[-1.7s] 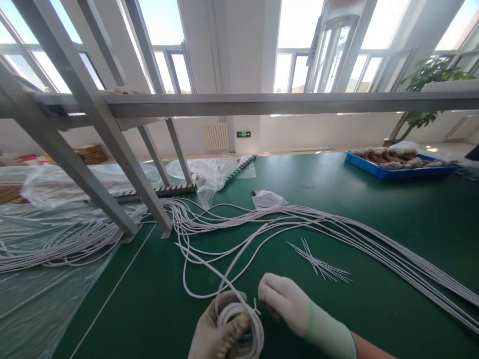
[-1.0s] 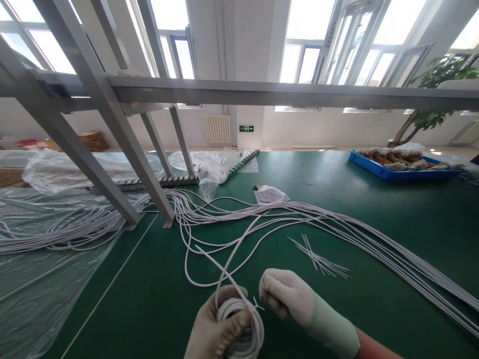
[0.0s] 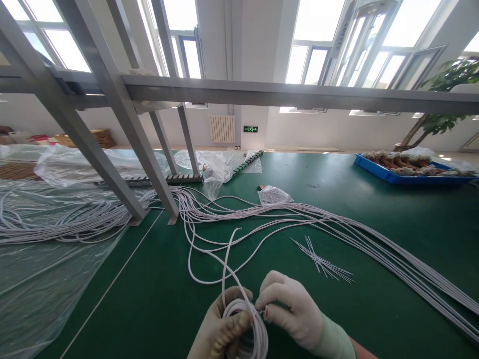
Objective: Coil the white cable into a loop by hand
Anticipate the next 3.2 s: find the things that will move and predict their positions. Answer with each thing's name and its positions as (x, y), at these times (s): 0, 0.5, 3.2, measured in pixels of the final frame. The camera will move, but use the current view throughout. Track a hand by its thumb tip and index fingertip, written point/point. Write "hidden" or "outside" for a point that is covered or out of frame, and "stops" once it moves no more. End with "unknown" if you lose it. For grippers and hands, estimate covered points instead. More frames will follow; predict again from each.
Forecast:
coiled white cable: (245, 327) (237, 307) (250, 301)
white twist tie: (261, 311) (249, 286) hidden
left hand: (251, 306)/(248, 294) (247, 284)/(240, 282) (243, 283)/(245, 281)
right hand: (262, 314)/(258, 314) (269, 285)/(265, 296) (254, 306)/(245, 291)

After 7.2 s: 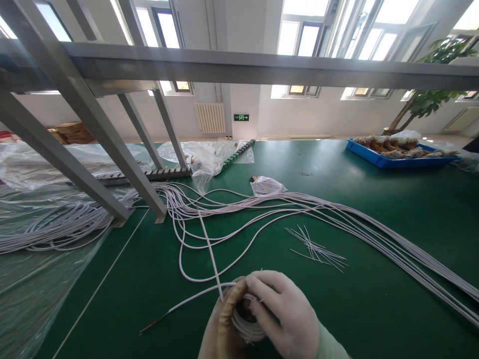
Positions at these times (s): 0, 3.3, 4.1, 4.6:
coiled white cable: (247, 314) (247, 332) (248, 335) (245, 333)
right hand: (253, 304)/(242, 277) (256, 315)/(258, 316) (252, 311)/(258, 314) (255, 314)/(251, 300)

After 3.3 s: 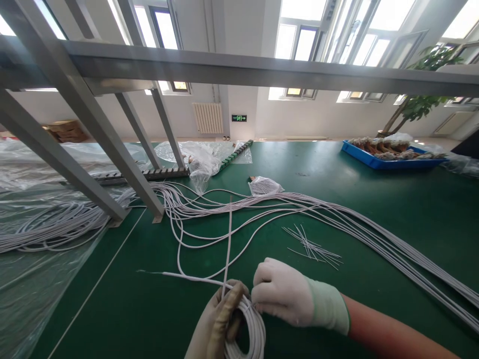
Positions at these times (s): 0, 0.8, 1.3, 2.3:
left hand: (245, 302)/(242, 290) (253, 296)/(246, 295) (242, 280)/(238, 286) (248, 282)/(242, 290)
right hand: (254, 310)/(256, 312) (251, 307)/(257, 310) (254, 310)/(249, 297) (256, 313)/(258, 309)

